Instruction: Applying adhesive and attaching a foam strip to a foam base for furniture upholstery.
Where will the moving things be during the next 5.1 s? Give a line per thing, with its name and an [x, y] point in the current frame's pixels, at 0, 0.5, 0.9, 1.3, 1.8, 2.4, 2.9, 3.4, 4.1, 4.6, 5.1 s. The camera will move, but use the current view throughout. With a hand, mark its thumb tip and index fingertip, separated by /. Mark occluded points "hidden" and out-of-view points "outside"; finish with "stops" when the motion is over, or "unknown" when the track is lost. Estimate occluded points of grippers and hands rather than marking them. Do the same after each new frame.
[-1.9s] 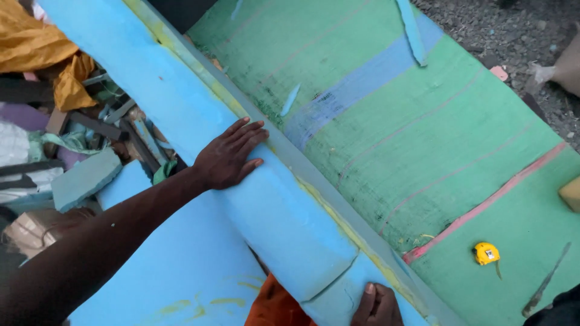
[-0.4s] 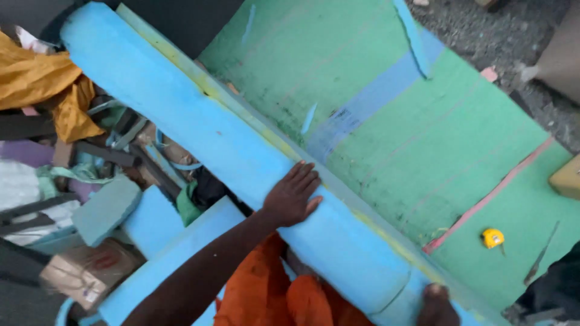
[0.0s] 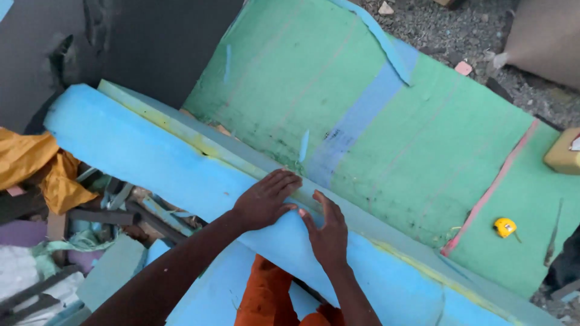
left hand: [298, 208]/[304, 184] [295, 201]/[299, 192] [293, 202]/[297, 194] [294, 202]/[298, 194] [294, 203]/[297, 195] [295, 202]/[299, 192] [261, 179]/[262, 170] [262, 179]/[259, 179] [263, 178]/[260, 176] [262, 179]/[261, 176] [223, 158]/[225, 148]
right hand: [305, 215]/[316, 197] [295, 211]/[307, 201] [293, 211]/[304, 204] [301, 214]/[314, 204] [310, 224]/[321, 212] [329, 217]/[337, 206] [261, 187]/[276, 173] [264, 188]/[270, 183] [288, 190]/[291, 189] [285, 190]/[282, 195] [229, 170]/[246, 155]

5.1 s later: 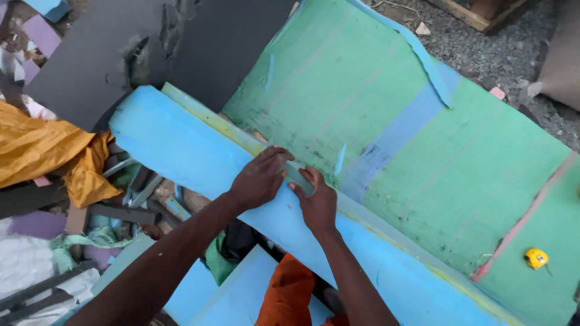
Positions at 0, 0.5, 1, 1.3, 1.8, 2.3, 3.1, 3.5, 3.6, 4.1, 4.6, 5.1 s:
left hand: [288, 173]/[291, 163] [294, 179]/[291, 176] [292, 179]/[288, 178] [293, 178]/[291, 175] [293, 176]/[294, 167] [294, 178]/[298, 169] [246, 159]/[254, 144] [249, 165]/[258, 148] [250, 165]/[257, 151] [251, 162]/[257, 152] [253, 165]/[259, 153] [224, 138]/[229, 117]
right hand: [291, 185]/[307, 170] [288, 189]/[299, 177] [304, 181]/[309, 173] [303, 187]/[309, 182] [318, 186]/[320, 179] [313, 195]/[321, 181] [271, 161]/[278, 151] [250, 173]/[262, 157] [249, 172]/[259, 160] [263, 157]/[271, 152] [275, 167]/[272, 167] [230, 140]/[242, 133]

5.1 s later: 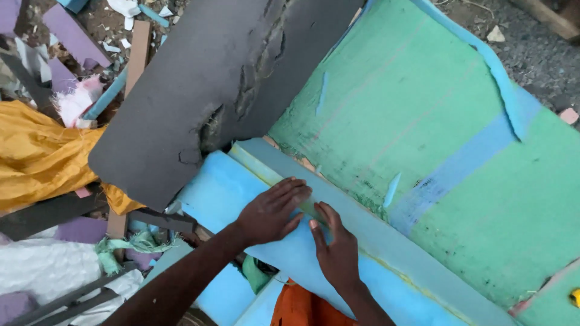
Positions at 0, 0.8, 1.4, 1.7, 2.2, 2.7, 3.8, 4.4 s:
left hand: [308, 219]/[313, 193] [304, 212]/[307, 202] [305, 211]/[308, 201] [280, 198]/[288, 177] [280, 190]/[281, 187] [281, 188]/[279, 187] [259, 175]/[258, 164] [253, 173]/[256, 165]
right hand: [315, 222]/[321, 202] [304, 214]/[313, 201] [311, 211]/[310, 202] [289, 202]/[298, 184] [280, 197]/[288, 186] [293, 197]/[297, 183] [257, 182]/[266, 169] [267, 173]/[264, 169]

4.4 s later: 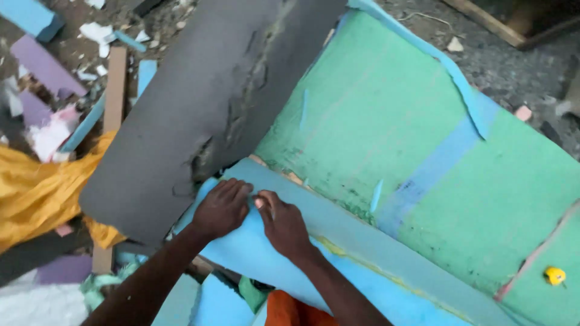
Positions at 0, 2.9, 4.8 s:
left hand: [247, 200]/[250, 193] outside unknown
right hand: [261, 201]/[258, 196] outside outside

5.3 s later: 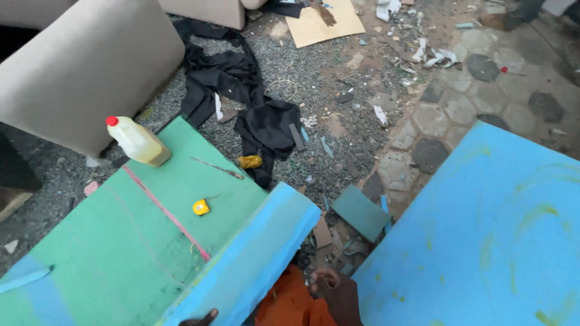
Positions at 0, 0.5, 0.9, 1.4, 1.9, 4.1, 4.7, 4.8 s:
yellow plastic glue bottle: [250, 162] [250, 162] [250, 162] [250, 162] [250, 162] [251, 150] [235, 127] [242, 126]
small light blue foam scrap: hidden hidden hidden hidden hidden [237, 150] [213, 138] [210, 130]
right hand: [320, 268]/[313, 278] [303, 202]/[307, 222] [295, 181]/[290, 166] [304, 120]/[285, 123] [314, 82]/[270, 99] [254, 153]/[259, 146] [243, 132]/[229, 127] [249, 131]/[233, 126]

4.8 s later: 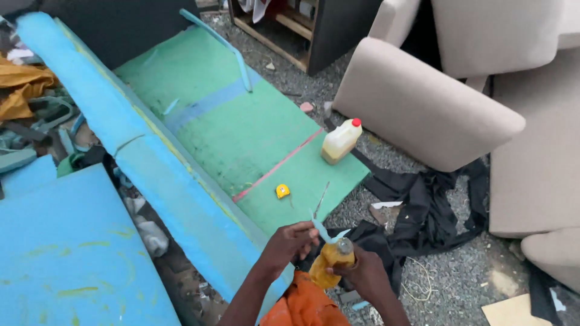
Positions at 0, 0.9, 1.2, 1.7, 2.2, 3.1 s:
yellow plastic glue bottle: [332, 262] [294, 318] [285, 312] [290, 320] [309, 314] [236, 228]
left hand: [315, 230]/[318, 228] outside outside/[263, 296] [286, 307]/[301, 299] [284, 303]/outside outside
right hand: [328, 267]/[338, 248] [292, 318]/[313, 301] [281, 322]/[296, 303] [321, 298]/[311, 268] [290, 306]/[282, 280] [219, 237]/[242, 222]

